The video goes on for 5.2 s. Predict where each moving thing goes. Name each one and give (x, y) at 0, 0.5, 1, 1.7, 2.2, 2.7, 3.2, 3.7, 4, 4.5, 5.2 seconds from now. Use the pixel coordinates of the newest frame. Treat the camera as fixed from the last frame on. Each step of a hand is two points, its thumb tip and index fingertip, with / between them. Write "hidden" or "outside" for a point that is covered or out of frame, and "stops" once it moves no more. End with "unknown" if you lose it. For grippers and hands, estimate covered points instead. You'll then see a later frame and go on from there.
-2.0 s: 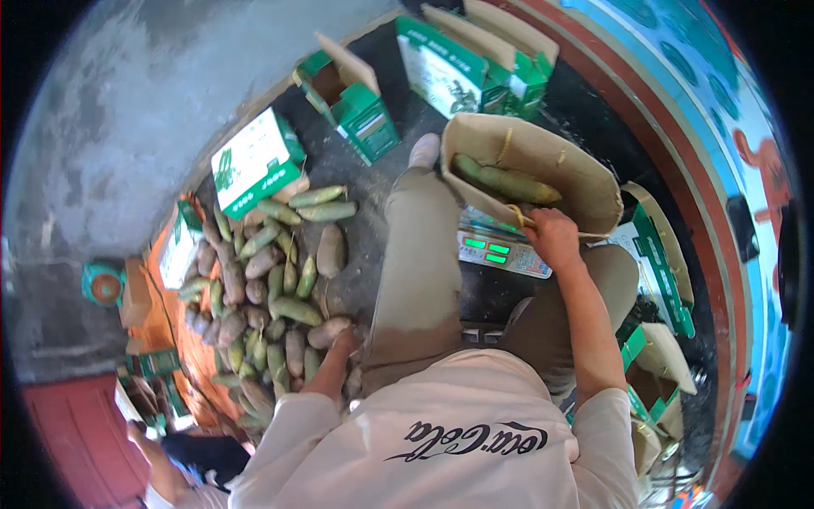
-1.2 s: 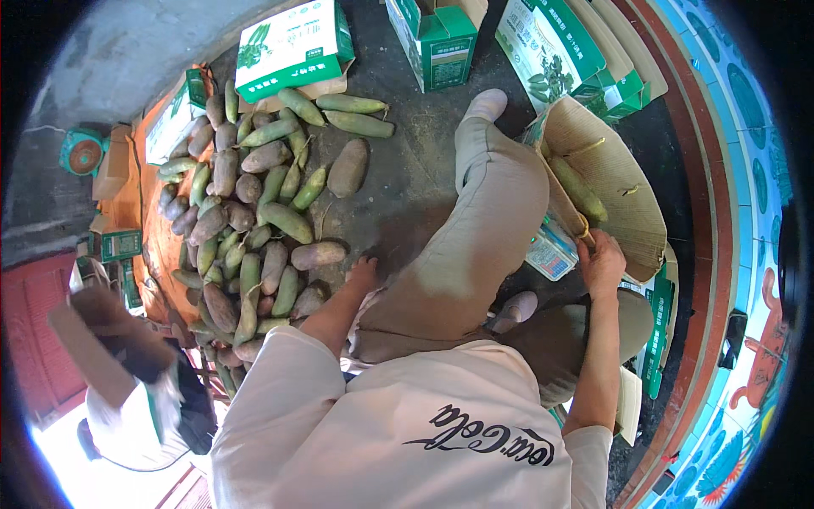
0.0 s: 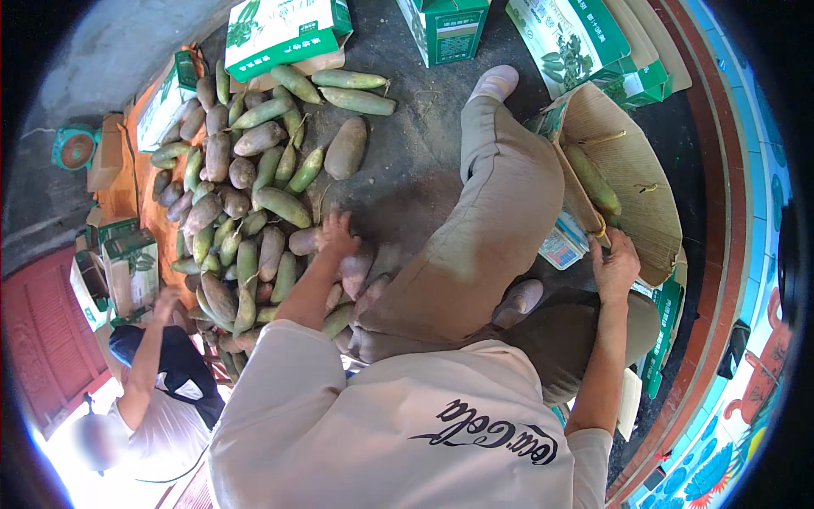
brown oblong fruit: (312, 241) (309, 243) (308, 248) (306, 247) (301, 168) (566, 103) (595, 201) stops
left hand: (360, 242)/(349, 213) (340, 246)/(339, 239) (332, 269)/(336, 255) (325, 266)/(327, 249) (314, 176)/(277, 157) (573, 113)/(556, 77) (491, 90)/(493, 70) (334, 185)/(331, 172) (331, 205)/(325, 193) (325, 236)/(323, 225) (326, 280)/(320, 264)
right hand: (599, 241)/(610, 233) (595, 244)/(606, 236) (592, 244)/(604, 236) (586, 240)/(598, 236) (571, 239)/(585, 234) (572, 230)/(578, 227) (578, 228)/(577, 224) (612, 236)/(621, 235) (656, 268)/(656, 267) (646, 262)/(645, 264) (649, 282)/(650, 284)

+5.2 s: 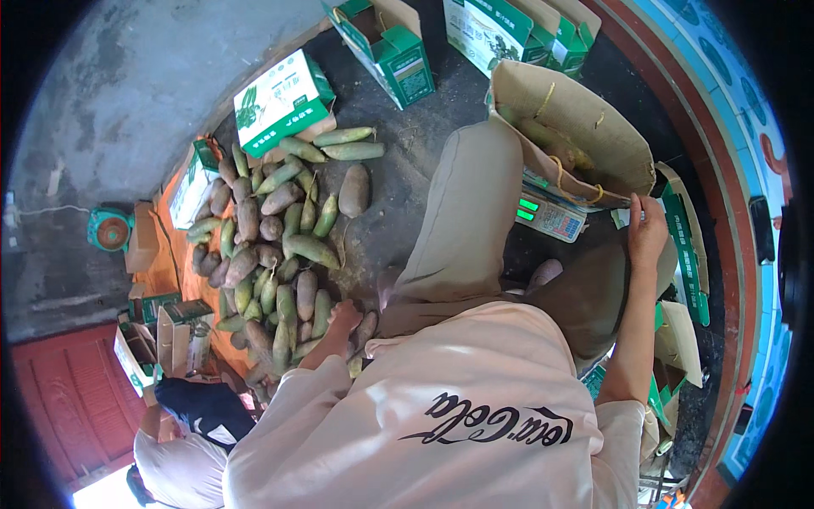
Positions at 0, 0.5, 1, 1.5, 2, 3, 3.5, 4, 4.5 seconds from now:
yellow-green oblong fruit: hidden hidden hidden hidden (286, 306) (571, 155) (609, 166) stops
left hand: (362, 315)/(355, 304) (332, 326)/(312, 317) (335, 344)/(318, 333) (321, 346)/(318, 338) (306, 300)/(293, 292) (533, 92)/(524, 81) (348, 207)/(347, 202) (357, 319)/(353, 313) (359, 323)/(347, 306)
right hand: (638, 198)/(641, 201) (632, 193)/(637, 196) (631, 196)/(636, 200) (629, 196)/(633, 201) (621, 189)/(624, 193) (622, 192)/(626, 194) (620, 196)/(624, 197) (616, 200)/(620, 191) (617, 202)/(622, 196)

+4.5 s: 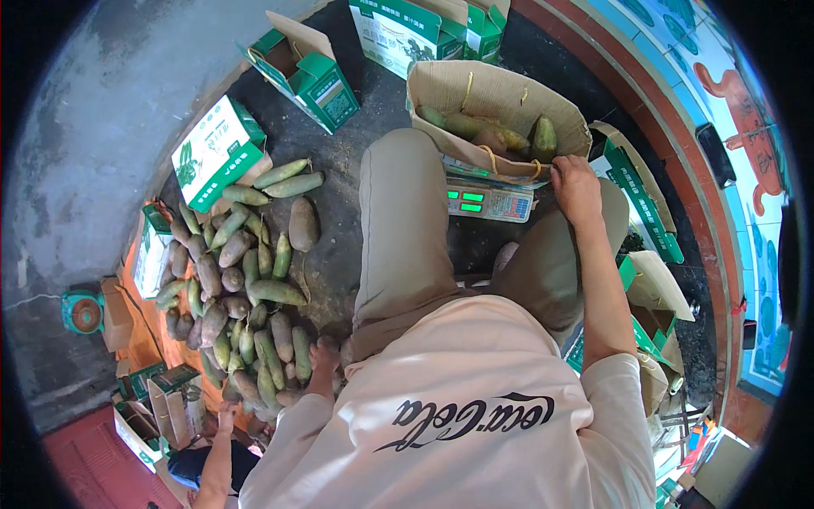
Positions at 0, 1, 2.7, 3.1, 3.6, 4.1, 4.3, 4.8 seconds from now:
large grey-brown oblong fruit: hidden (333, 360) (279, 187) (458, 117) (516, 147) stops
left hand: (340, 353)/(324, 339) (350, 382)/(339, 368) (279, 204)/(256, 199) (450, 111)/(422, 83) (317, 186)/(309, 173) (319, 240)/(315, 235) (320, 239)/(315, 234) (304, 218)/(299, 210)
right hand: (557, 171)/(560, 164) (558, 169)/(558, 160) (545, 176)/(548, 171) (537, 176)/(541, 169) (540, 175)/(544, 167) (554, 172)/(556, 164) (560, 169)/(561, 162) (567, 163)/(566, 156)

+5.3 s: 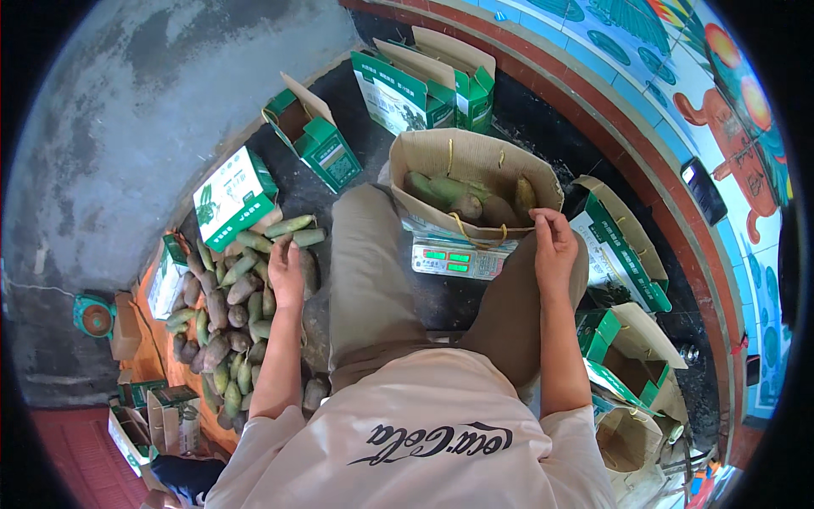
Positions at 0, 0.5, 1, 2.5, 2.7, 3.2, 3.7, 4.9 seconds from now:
green and white carton with shipping label: (618, 246) (618, 246) (612, 249) (606, 243) (604, 247) (599, 233) (604, 232) (612, 232)
left hand: (295, 244)/(293, 236) (342, 195)/(325, 169) (371, 198)/(355, 168) (370, 186)/(356, 160) (369, 187)/(358, 162) (373, 191)/(360, 166) (369, 190)/(360, 166) (381, 190)/(371, 165)
right hand: (541, 218)/(537, 215) (609, 227)/(603, 225) (626, 266)/(640, 258) (613, 266)/(618, 257) (611, 270)/(615, 262) (597, 255)/(607, 246) (600, 259)/(612, 248) (623, 391)/(646, 409)

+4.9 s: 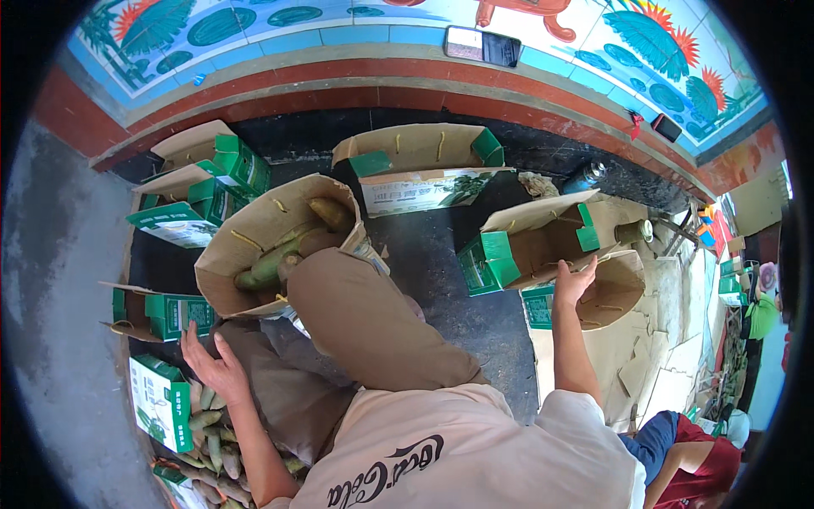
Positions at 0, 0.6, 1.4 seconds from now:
open green and white carton: (537, 244) (547, 210) (547, 177)
right hand: (565, 263)/(599, 256) (587, 234)/(587, 229) (580, 261)/(594, 254)

